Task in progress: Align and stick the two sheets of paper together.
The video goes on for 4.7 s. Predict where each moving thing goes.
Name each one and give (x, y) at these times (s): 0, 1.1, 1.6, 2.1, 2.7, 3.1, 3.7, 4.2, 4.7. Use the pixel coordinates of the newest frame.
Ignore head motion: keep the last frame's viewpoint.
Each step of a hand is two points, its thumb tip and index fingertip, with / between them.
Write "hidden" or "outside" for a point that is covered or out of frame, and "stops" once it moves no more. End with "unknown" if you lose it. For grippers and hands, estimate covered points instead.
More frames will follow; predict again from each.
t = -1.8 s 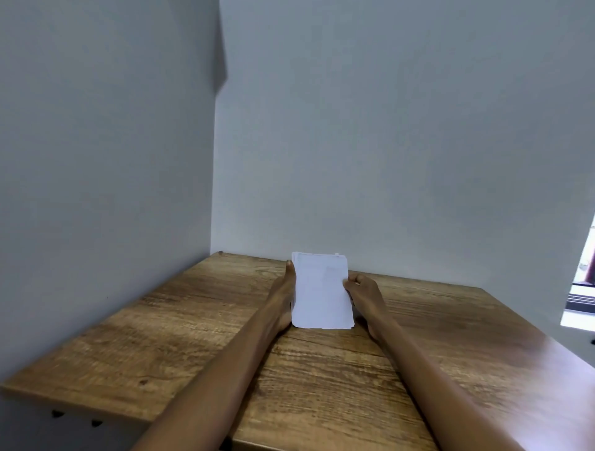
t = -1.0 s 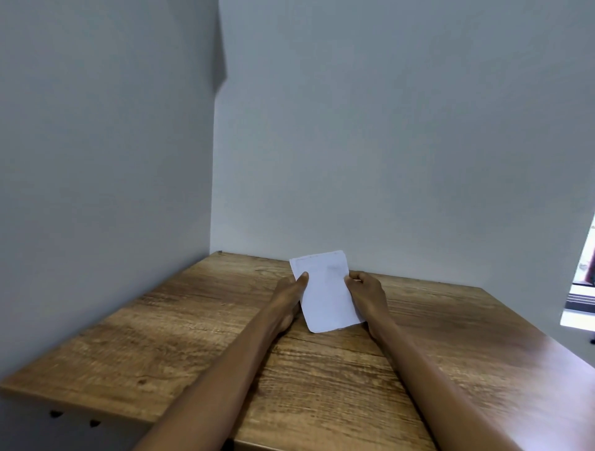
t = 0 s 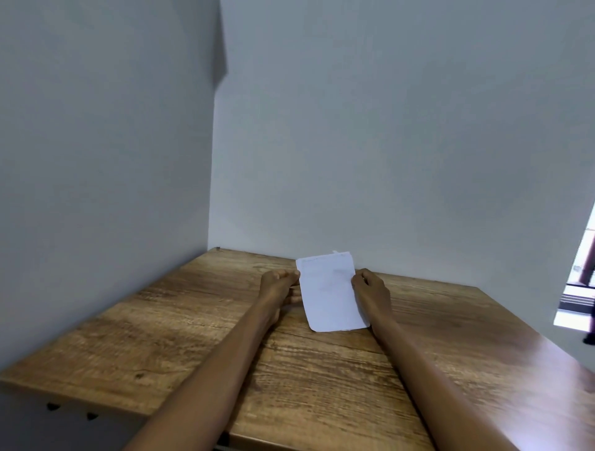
left hand: (298, 273)/(305, 278) (293, 264)/(297, 267) (293, 272)/(298, 275) (294, 273)/(297, 277) (290, 273)/(294, 278) (299, 272)/(302, 280) (299, 274)/(302, 280) (297, 274)/(300, 279) (300, 267)/(300, 270)
right hand: (357, 279)/(358, 289) (346, 279)/(342, 287) (346, 282)/(338, 281) (347, 285)/(347, 286) (358, 279)/(365, 282) (350, 289)/(344, 287) (352, 287)/(343, 286) (350, 286)/(340, 278) (342, 269)/(345, 273)

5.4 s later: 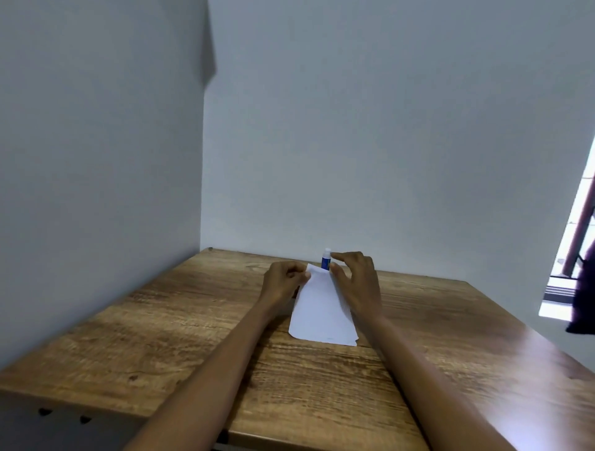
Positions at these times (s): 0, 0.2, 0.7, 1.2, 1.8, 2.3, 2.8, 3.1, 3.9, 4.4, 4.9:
plain white paper sheet: (323, 308) (322, 310) (312, 289) (320, 277) (319, 255) (318, 249) (327, 258) (330, 261) (326, 262) (316, 263) (298, 256)
left hand: (307, 274)/(313, 278) (312, 271)/(318, 274) (285, 256)/(287, 257) (288, 254)/(295, 265) (307, 284)/(305, 277) (302, 278)/(298, 271) (305, 285)/(302, 281) (306, 287)/(304, 284) (307, 267)/(309, 262) (316, 266)/(320, 268) (315, 269)/(316, 273)
right hand: (333, 262)/(330, 254) (322, 264)/(321, 267) (336, 271)/(336, 268) (342, 274)/(340, 277) (332, 273)/(335, 270) (333, 282)/(330, 270) (342, 272)/(339, 269) (356, 256)/(363, 254) (345, 265)/(345, 259) (320, 270)/(319, 265) (306, 279)/(308, 264)

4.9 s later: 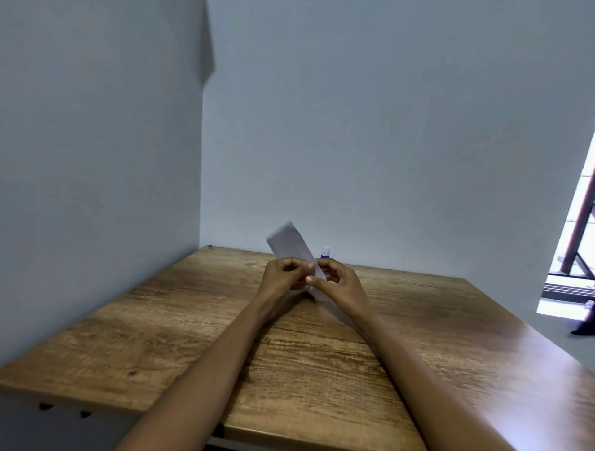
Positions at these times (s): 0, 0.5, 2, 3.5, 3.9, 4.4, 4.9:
plain white paper sheet: (297, 254) (308, 257) (360, 265) (321, 266) (356, 265) (324, 275) (323, 276)
white paper sheet with black print: hidden hidden (275, 257) (294, 246) (311, 274) hidden hidden
left hand: (313, 266)/(314, 270) (309, 259)/(311, 261) (252, 260)/(254, 262) (286, 249)/(293, 254) (285, 260)/(288, 264) (295, 261)/(300, 264) (295, 262)/(299, 263)
right hand: (305, 277)/(306, 262) (310, 269)/(307, 255) (385, 277)/(376, 279) (343, 263)/(332, 268) (371, 263)/(368, 271) (351, 261)/(346, 276) (350, 263)/(344, 276)

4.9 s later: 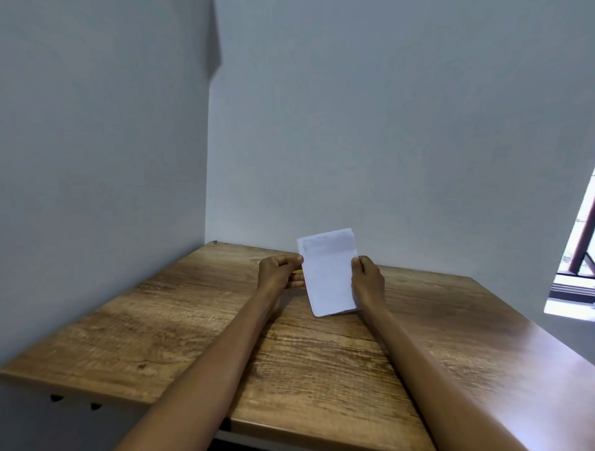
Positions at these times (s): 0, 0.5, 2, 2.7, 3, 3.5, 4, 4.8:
plain white paper sheet: (330, 272) (328, 274) (325, 271) (326, 296) (323, 290) (324, 291) (325, 305) (303, 283)
left hand: (302, 258)/(306, 259) (300, 259)/(304, 260) (297, 252)/(301, 257) (313, 254)/(316, 255) (308, 250)/(306, 246) (302, 251)/(303, 252) (322, 254)/(323, 252) (267, 243)/(270, 245)
right hand: (356, 260)/(351, 274) (354, 261)/(347, 274) (340, 265)/(339, 273) (323, 255)/(321, 252) (344, 257)/(340, 258) (346, 257)/(341, 265) (328, 261)/(326, 264) (333, 267)/(332, 284)

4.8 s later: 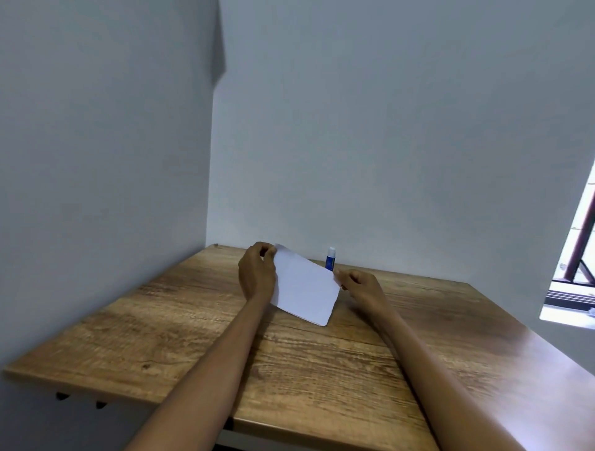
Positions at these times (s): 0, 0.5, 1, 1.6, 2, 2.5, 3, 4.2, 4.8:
plain white paper sheet: (303, 286) (313, 288) (305, 292) (286, 279) (292, 283) (299, 266) (322, 275) (322, 269) (326, 269)
left hand: (269, 247)/(271, 249) (308, 245)/(308, 229) (309, 251)/(313, 258) (262, 233)/(262, 234) (261, 239)/(260, 242) (285, 262)/(275, 250) (312, 274)/(313, 253) (302, 266)/(284, 250) (310, 270)/(291, 237)
right hand: (334, 272)/(332, 288) (335, 273)/(340, 291) (317, 274)/(319, 278) (300, 282)/(300, 270) (305, 283)/(301, 279) (320, 273)/(320, 268) (355, 251)/(334, 257) (338, 270)/(346, 258) (343, 276)/(348, 250)

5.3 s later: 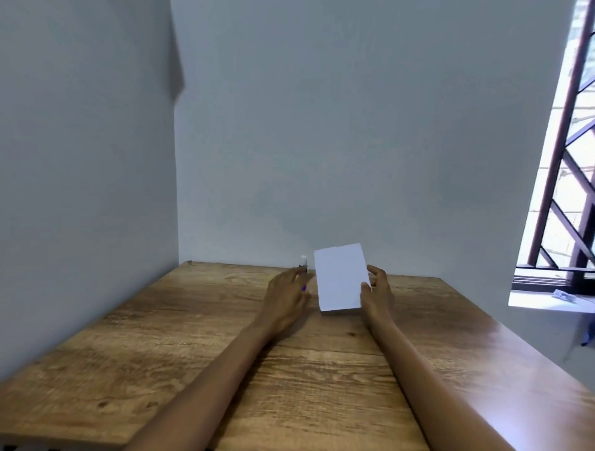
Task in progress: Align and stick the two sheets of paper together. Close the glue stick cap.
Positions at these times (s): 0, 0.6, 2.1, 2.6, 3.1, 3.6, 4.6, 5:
plain white paper sheet: (341, 277) (350, 293) stops
blue glue stick: (303, 272) (303, 272) (279, 260) (278, 257) (288, 259) (291, 260) stops
left hand: (309, 287)/(312, 268) (345, 303)/(337, 299) (281, 253)/(286, 260) (279, 250)/(285, 253) (291, 255)/(295, 247) stops
right hand: (366, 283)/(367, 266) (365, 294)/(364, 291) (284, 269)/(275, 274) (278, 272)/(271, 274) (275, 273)/(290, 273) (279, 273)/(295, 272) (284, 272)/(289, 267) (280, 275)/(298, 273)

